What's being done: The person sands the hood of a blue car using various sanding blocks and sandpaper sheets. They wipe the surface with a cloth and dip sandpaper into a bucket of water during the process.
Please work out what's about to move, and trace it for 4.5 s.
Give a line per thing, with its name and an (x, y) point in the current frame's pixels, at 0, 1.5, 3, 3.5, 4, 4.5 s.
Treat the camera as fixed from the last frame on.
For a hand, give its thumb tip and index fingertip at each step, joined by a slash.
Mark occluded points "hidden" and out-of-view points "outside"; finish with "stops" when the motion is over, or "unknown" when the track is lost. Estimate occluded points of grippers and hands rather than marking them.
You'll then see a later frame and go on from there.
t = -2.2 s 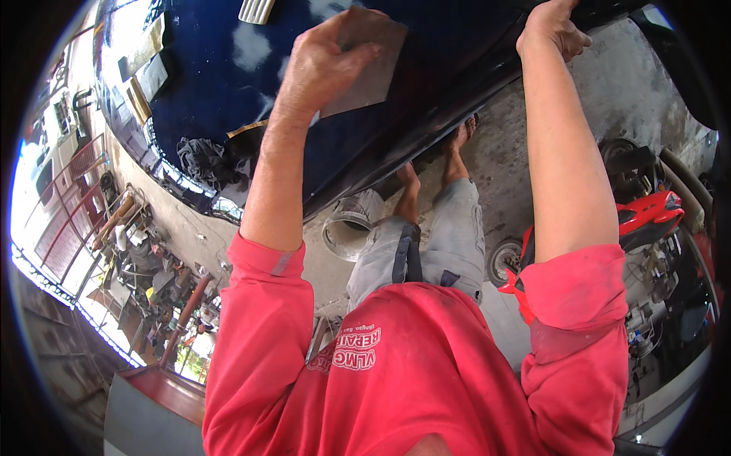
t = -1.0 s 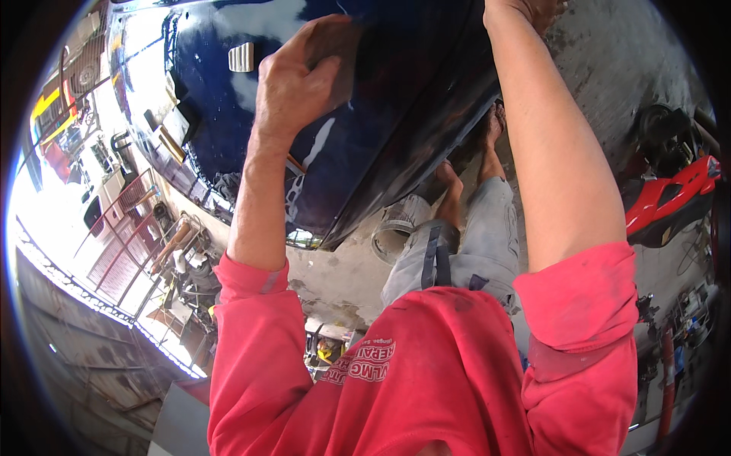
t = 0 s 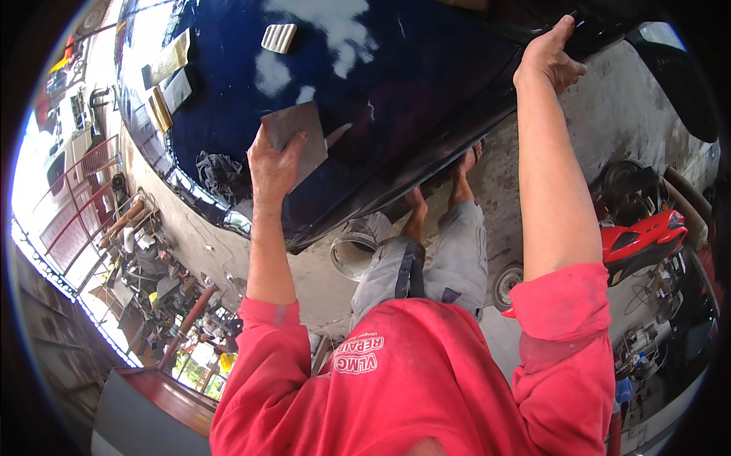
folded black sandpaper with yellow backing: (264, 160) (264, 160) (270, 117) (372, 44) (362, 56) (312, 114)
right hand: (567, 16)/(582, 66) (564, 28)/(578, 79) (560, 16)/(586, 67) (558, 16)/(583, 66) (551, 15)/(582, 66) (552, 14)/(579, 65)

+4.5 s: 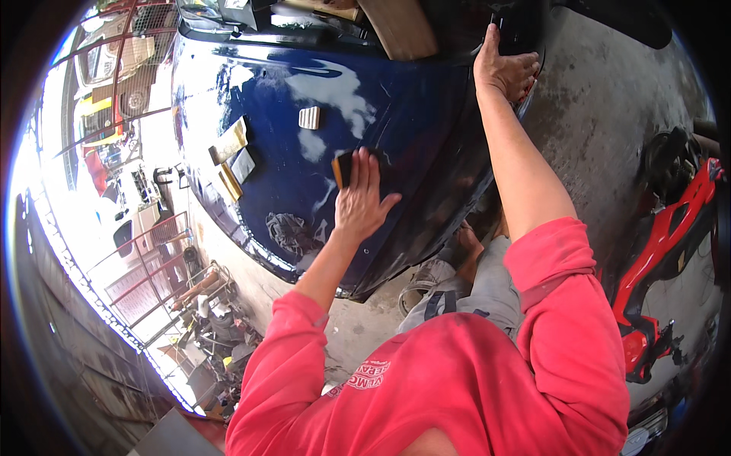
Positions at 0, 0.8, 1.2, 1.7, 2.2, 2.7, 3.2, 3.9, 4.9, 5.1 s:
folded black sandpaper with yellow backing: (347, 170) (374, 121) (379, 101) (378, 115) (411, 128) (401, 133) (386, 121) (362, 104) (300, 82) (369, 109)
left hand: (411, 182)/(379, 138) (425, 163)/(392, 118) (427, 153)/(394, 109) (428, 162)/(397, 117) (458, 174)/(437, 123) (454, 161)/(426, 124) (365, 189)/(358, 174) (406, 60)/(352, 67) (356, 87)/(328, 67) (388, 97)/(362, 75)

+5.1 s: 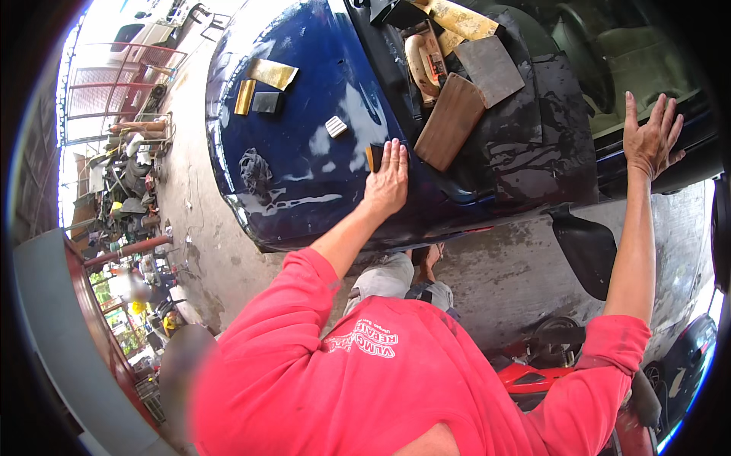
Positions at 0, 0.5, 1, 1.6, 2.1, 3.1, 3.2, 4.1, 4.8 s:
folded black sandpaper with yellow backing: (376, 157) (364, 123) (369, 100) (382, 152) (358, 125) (328, 87) (332, 97) (326, 89) (334, 97)
left hand: (394, 159)/(395, 130) (389, 141)/(387, 113) (390, 135)/(386, 108) (397, 152)/(393, 127) (405, 111)/(366, 97) (375, 88)/(341, 72) (376, 95)/(343, 78) (364, 104)/(345, 76) (368, 108)/(348, 78)
right hand: (629, 94)/(665, 90) (630, 95)/(666, 91) (629, 95)/(663, 91) (633, 98)/(665, 93) (641, 108)/(669, 101) (647, 116)/(672, 105) (648, 116)/(673, 106) (652, 119)/(674, 109) (655, 119)/(676, 109)

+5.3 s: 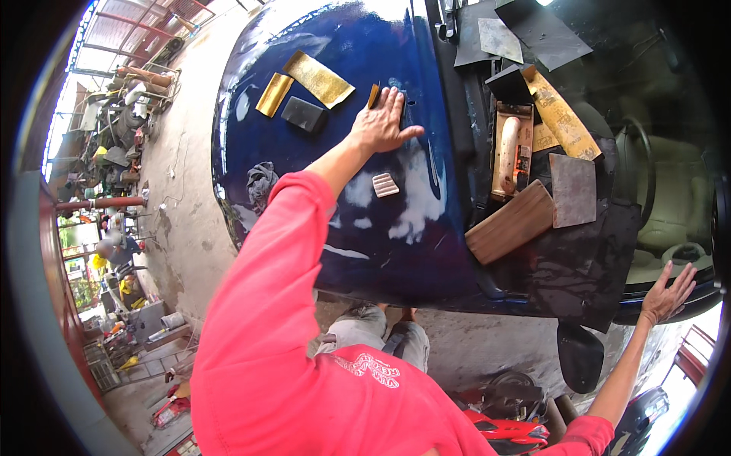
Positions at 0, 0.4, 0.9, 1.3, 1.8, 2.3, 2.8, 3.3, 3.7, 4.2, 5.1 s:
folded black sandpaper with yellow backing: (377, 97) (325, 108) (286, 162) (364, 289) (338, 303) (276, 284) (306, 250) stops
black sanding block: (303, 114) (303, 114) (308, 159) (355, 313) (262, 356) (208, 323) (256, 267) (256, 112) (255, 112) (244, 274) (236, 317)
short folded yellow sandpaper: (274, 95) (274, 95) (274, 95) (274, 95) (274, 95) (274, 95) (274, 95) (275, 92) (271, 89) (268, 238) (269, 297)
left hand: (423, 145)/(400, 103) (366, 137)/(361, 109) (327, 173)/(307, 152) (373, 329)/(367, 282) (272, 366)/(288, 308) (199, 317)/(222, 286) (260, 254)/(271, 245) (254, 105)/(271, 104) (257, 110)/(270, 105) (240, 284)/(263, 243) (234, 306)/(240, 283)
right hand: (672, 263)/(692, 260) (672, 259)/(692, 257) (673, 251)/(693, 252) (516, 282)/(499, 264) (338, 312)/(319, 291) (283, 316)/(264, 291) (359, 246)/(391, 210) (378, 265)/(417, 219) (377, 266)/(415, 220) (364, 265)/(398, 217) (262, 293)/(258, 284)

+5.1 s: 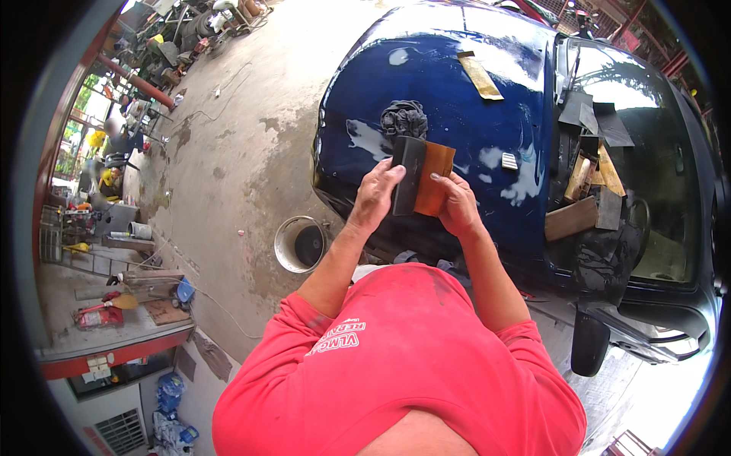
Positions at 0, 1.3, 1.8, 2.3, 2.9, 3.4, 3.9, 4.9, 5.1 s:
black sanding block: (407, 176) (472, 194) (479, 197) (486, 200) (548, 148) (542, 124) (538, 79) (540, 93) (542, 67)
short folded yellow sandpaper: (434, 179) (474, 201) hidden hidden (544, 154) (536, 130) (536, 84) (537, 100) (540, 72)
dark gray cloth: (403, 121) (407, 118) (305, 233) (312, 206) (328, 156) (470, 78) (435, 62) stops
left hand: (397, 170)/(400, 159) (422, 139)/(413, 117) (314, 240)/(307, 237) (331, 263)/(331, 263) (314, 144)/(333, 138) (459, 78)/(453, 64) (428, 64)/(424, 51) stops
right hand: (438, 171)/(428, 165) (468, 187)/(477, 184) (508, 179)/(507, 186) (491, 180)/(489, 180) (542, 144)/(558, 138) (534, 135)/(550, 110) (537, 84)/(548, 66) (536, 88)/(542, 66) (540, 77)/(547, 60)

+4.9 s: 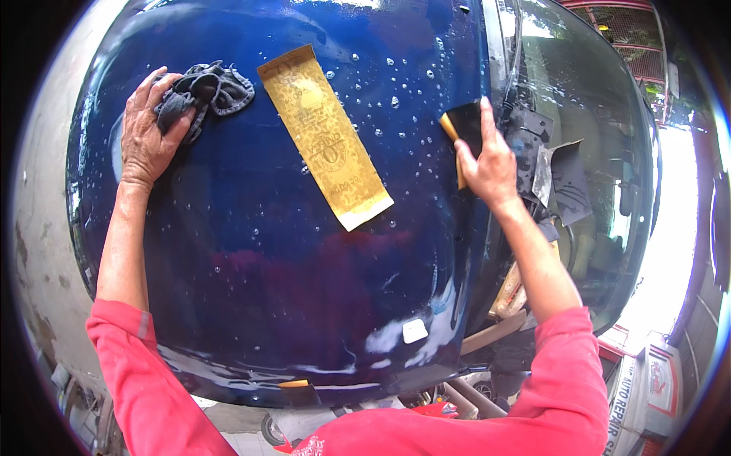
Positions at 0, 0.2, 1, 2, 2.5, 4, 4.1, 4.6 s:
black sanding block: (468, 135) (471, 55) (471, 52) (464, 54) (456, 55) (408, 12) outside (473, 52)
short folded yellow sandpaper: (457, 142) (461, 62) (462, 60) (454, 60) (447, 61) (398, 20) (403, 7) (464, 59)
right hand: (458, 116)/(486, 72) (462, 76)/(487, 42) (463, 70)/(485, 37) (461, 72)/(482, 34) (456, 70)/(473, 35) (405, 32)/outside (408, 13)/outside (469, 66)/(488, 34)

